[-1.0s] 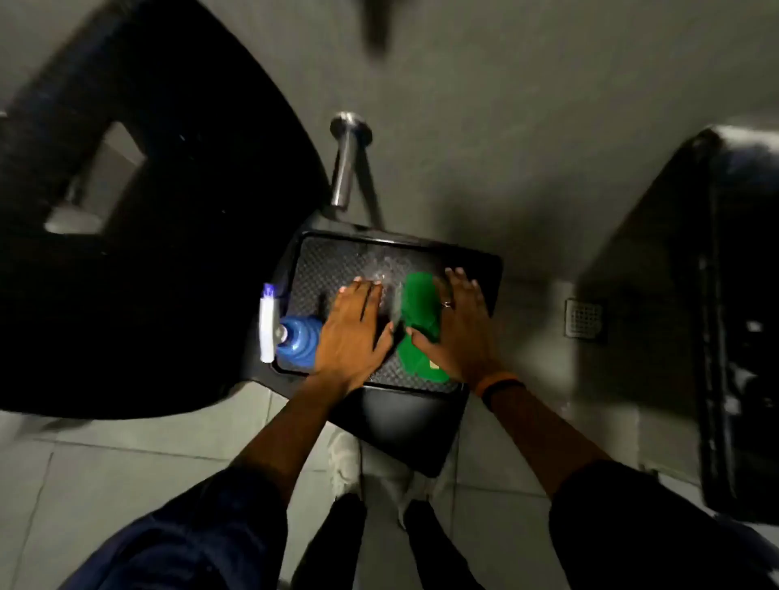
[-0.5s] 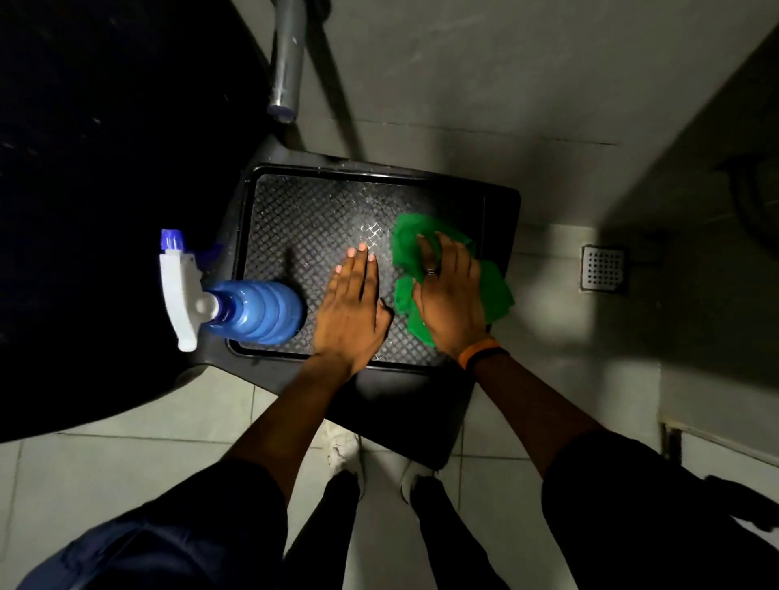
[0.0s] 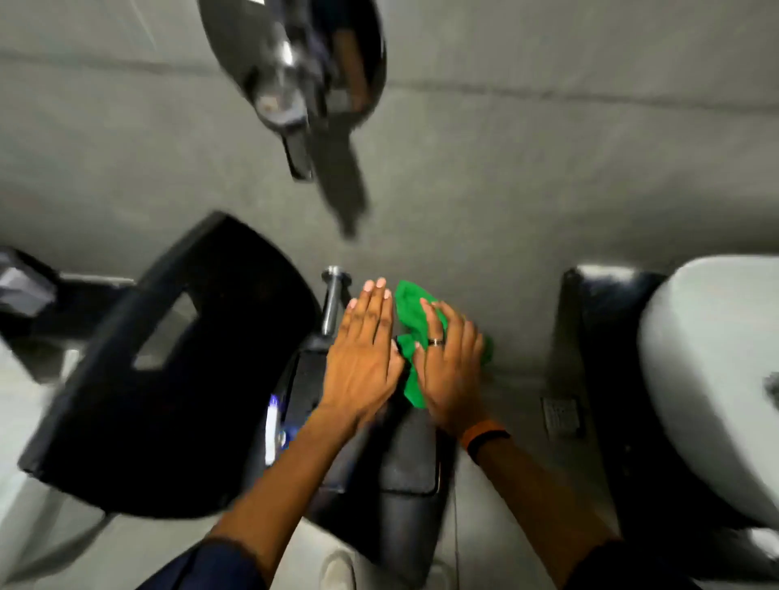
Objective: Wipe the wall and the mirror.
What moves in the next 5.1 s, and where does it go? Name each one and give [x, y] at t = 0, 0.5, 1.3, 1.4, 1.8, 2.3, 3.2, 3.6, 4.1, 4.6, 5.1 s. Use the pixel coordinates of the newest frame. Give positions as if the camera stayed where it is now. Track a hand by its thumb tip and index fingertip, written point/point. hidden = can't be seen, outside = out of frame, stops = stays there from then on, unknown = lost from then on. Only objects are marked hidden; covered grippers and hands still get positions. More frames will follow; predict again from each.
green cleaning rag: [428, 341] hidden hidden hidden hidden hidden hidden hidden outside outside outside

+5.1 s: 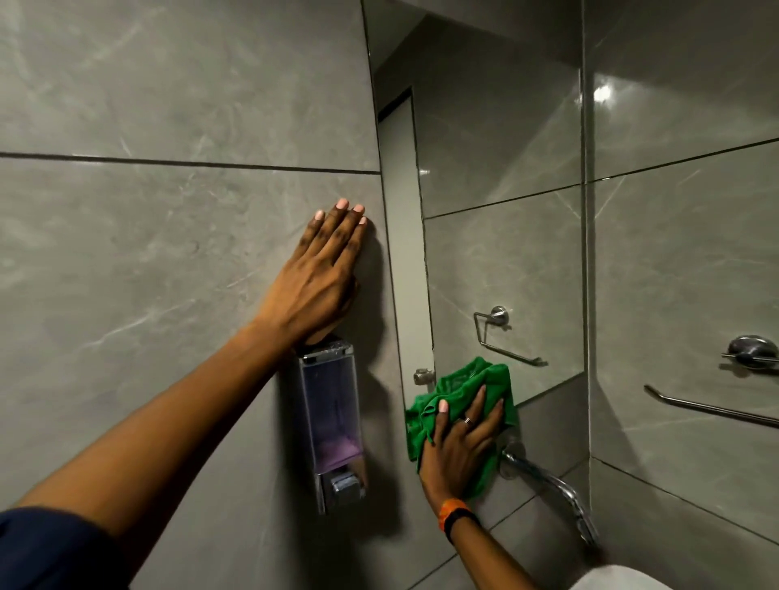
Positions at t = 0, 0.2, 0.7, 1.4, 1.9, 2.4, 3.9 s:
green cleaning rag: [460, 418] [451, 417] [437, 336] [420, 134] [402, 32] outside outside
left hand: [350, 275]/[360, 214] [352, 275]/[360, 214] [359, 263]/[340, 200] [341, 172]/[309, 101] [344, 157]/[310, 86] outside outside
right hand: [437, 405]/[483, 392] [425, 403]/[467, 388] [402, 315]/[446, 297] [377, 108]/[420, 82] outside outside outside

